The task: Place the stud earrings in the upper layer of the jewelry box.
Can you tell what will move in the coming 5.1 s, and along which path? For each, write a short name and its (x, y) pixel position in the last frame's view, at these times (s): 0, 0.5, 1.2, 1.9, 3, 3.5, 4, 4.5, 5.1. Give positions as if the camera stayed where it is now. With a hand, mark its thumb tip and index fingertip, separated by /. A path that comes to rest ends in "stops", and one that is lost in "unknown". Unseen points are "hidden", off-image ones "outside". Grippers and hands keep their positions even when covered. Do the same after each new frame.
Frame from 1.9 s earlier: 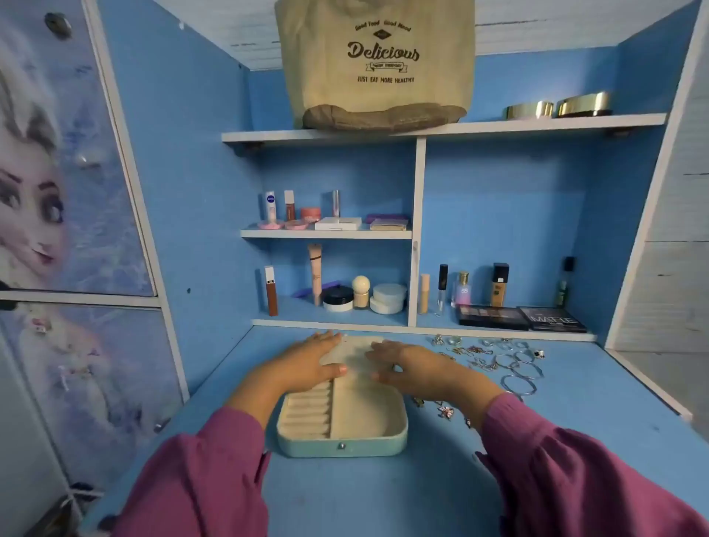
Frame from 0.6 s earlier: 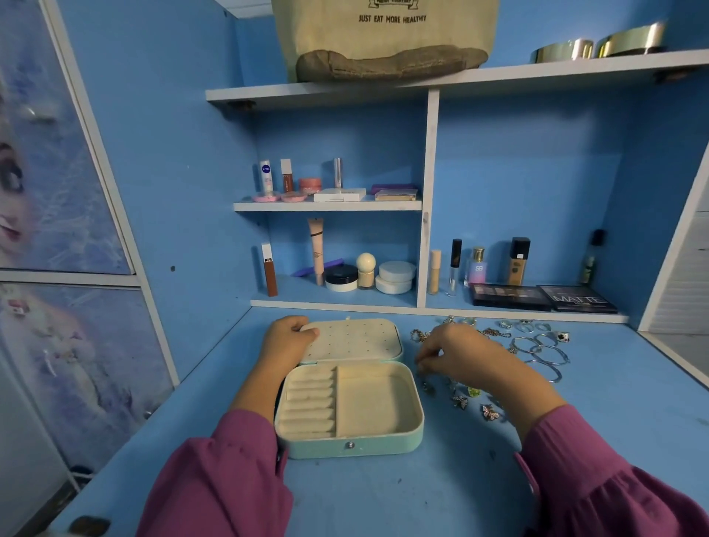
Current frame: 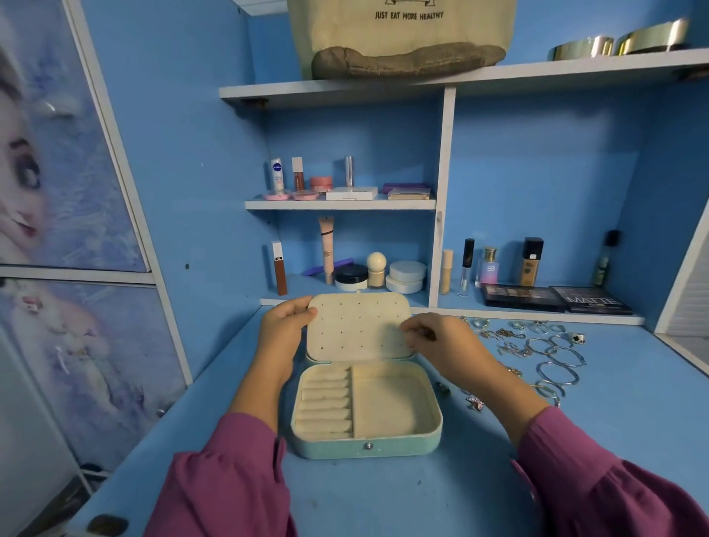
cream perforated earring panel of the jewelry box: (359, 327) (359, 325) (361, 324) (357, 314) (367, 359) stops
small leaf-shaped stud earring: (425, 332) (327, 304) (325, 300) (316, 294) hidden hidden hidden hidden hidden
left hand: (312, 313)/(315, 299) (313, 310)/(318, 295) (317, 301)/(316, 291) (310, 293)/(310, 290) (310, 376)/(324, 373) (314, 370)/(324, 369) stops
right hand: (411, 333)/(399, 332) (326, 302)/(326, 302) (336, 296)/(326, 293) (412, 356)/(421, 366) (481, 391)/(480, 390) (473, 404)/(468, 397) (484, 368)/(480, 369) (491, 390)/(488, 386) (462, 377)/(456, 377)

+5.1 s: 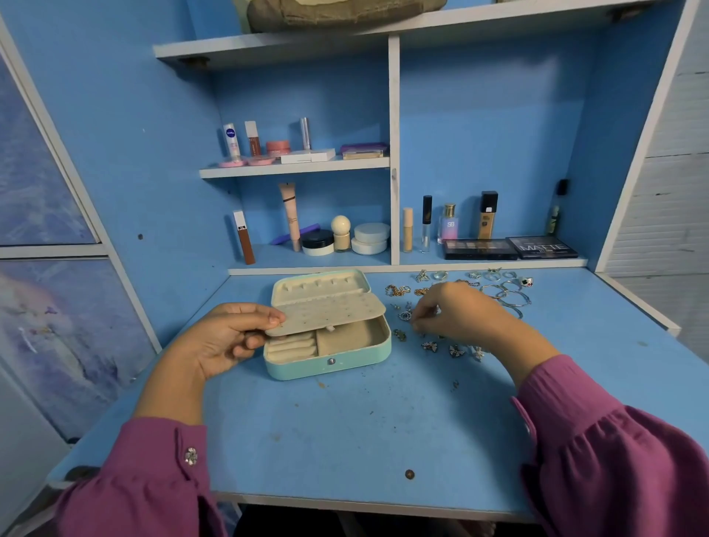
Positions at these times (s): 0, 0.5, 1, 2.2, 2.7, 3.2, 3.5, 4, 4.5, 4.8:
right hand: (416, 322)/(411, 322) (407, 324)/(402, 324) (350, 292)/(349, 300) (276, 311)/(282, 318) (279, 316)/(280, 317) (276, 314)/(281, 318) (274, 317)/(281, 323) (279, 320)/(283, 324) (276, 328)/(283, 326) (277, 329)/(284, 328)

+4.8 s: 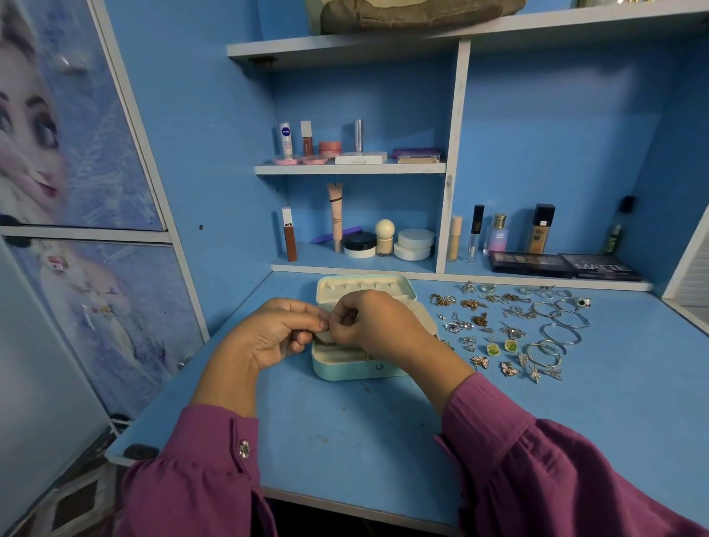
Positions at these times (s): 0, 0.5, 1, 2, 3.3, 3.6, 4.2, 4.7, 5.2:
cream perforated earring panel of the jewelry box: (376, 321) (374, 315) (374, 302) (364, 272) stops
small heart-shaped stud earring: hidden hidden hidden (469, 343) (469, 343) (469, 343) (469, 343) (467, 345) (462, 282)
left hand: (323, 330)/(332, 323) (323, 321)/(337, 319) (313, 307)/(333, 300) (322, 292)/(319, 280) stops
right hand: (327, 329)/(333, 329) (324, 325)/(331, 322) (342, 298)/(340, 300) (473, 291)/(470, 294) (473, 303)/(469, 305) (465, 325)/(467, 325) (460, 333)/(462, 334) (463, 347)/(458, 340) (467, 285)/(460, 285)

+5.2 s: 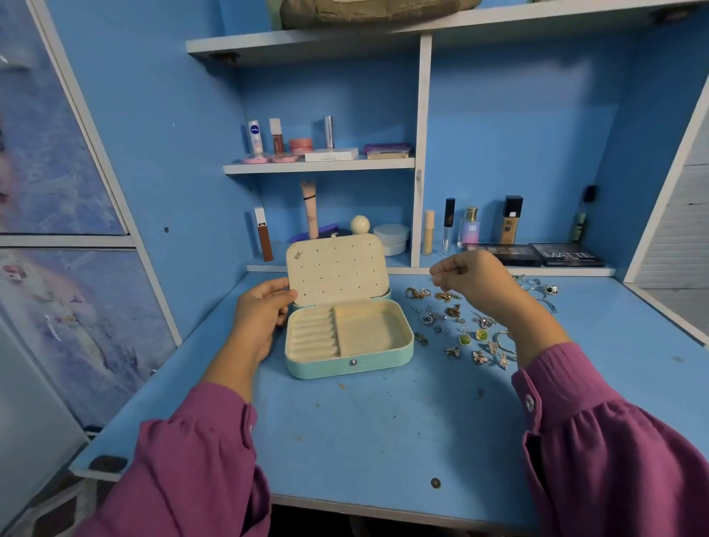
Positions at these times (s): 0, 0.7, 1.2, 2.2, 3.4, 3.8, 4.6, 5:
cream perforated earring panel of the jewelry box: (338, 270) (339, 267) (339, 268) (336, 287) (348, 311) stops
small heart-shaped stud earring: (433, 275) (307, 275) (302, 266) hidden hidden hidden hidden hidden
left hand: (294, 293)/(293, 280) (292, 285)/(292, 278) (293, 286)/(294, 277) (284, 294)/(291, 292) (294, 317)/(302, 313) stops
right hand: (438, 278)/(431, 278) (307, 275)/(304, 273) (307, 257)/(301, 255) (314, 283)/(320, 279) (419, 322)/(419, 327) (425, 323)/(425, 327) (307, 297)/(308, 304) (303, 297)/(304, 302)

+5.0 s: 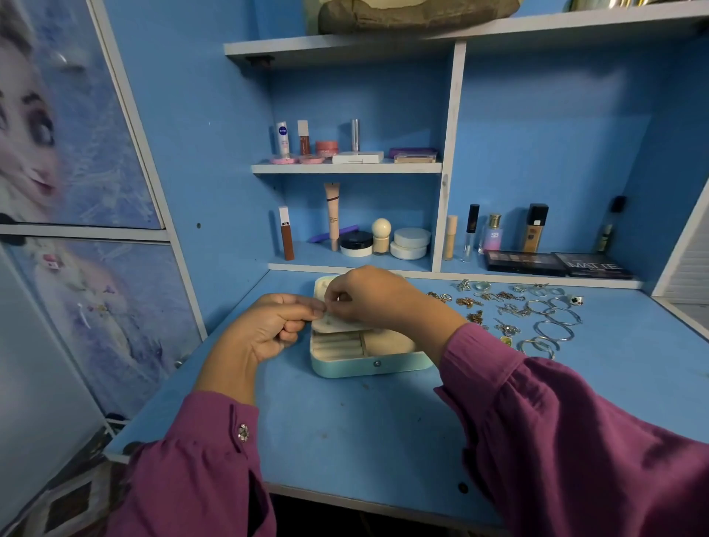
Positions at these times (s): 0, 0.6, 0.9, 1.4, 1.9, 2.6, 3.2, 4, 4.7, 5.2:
cream perforated earring panel of the jewelry box: (370, 317) (370, 317) (370, 322) (367, 299) (365, 273) (362, 269) (362, 269) (366, 270) (366, 272) (370, 281)
small silver stud earring: hidden hidden hidden hidden (474, 319) (432, 296) (327, 289) (329, 284) hidden hidden
left hand: (319, 319)/(324, 311) (318, 320)/(326, 311) (318, 324)/(327, 315) (316, 297)/(329, 296) (312, 280)/(318, 279) (313, 283)/(317, 278) (315, 284)/(319, 281) (311, 286)/(316, 286) stops
right hand: (329, 296)/(329, 302) (323, 297)/(328, 299) (328, 302)/(326, 307) (388, 278)/(383, 282) (478, 318)/(476, 319) (442, 292)/(433, 296) (333, 277)/(330, 278) (341, 302)/(341, 297) (344, 301)/(343, 295) (401, 298)/(400, 297)

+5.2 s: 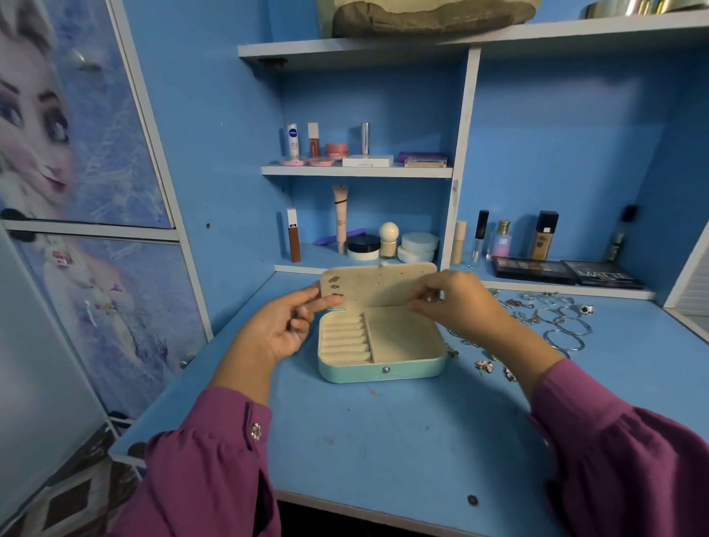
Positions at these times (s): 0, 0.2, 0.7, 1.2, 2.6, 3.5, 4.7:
cream perforated earring panel of the jewelry box: (378, 286) (378, 295) (377, 313) (378, 316) (376, 325) (377, 325) (372, 290)
left hand: (317, 293)/(326, 289) (319, 300)/(326, 298) (322, 311)/(327, 304) (323, 317)/(330, 305) (323, 323)/(331, 310) (322, 325)/(330, 311) (328, 299)/(330, 297)
right hand: (409, 303)/(408, 302) (443, 311)/(440, 314) (451, 343)/(445, 344) (451, 344)/(449, 346) (337, 303)/(333, 310) (336, 307)/(335, 315) (466, 324)/(468, 327)

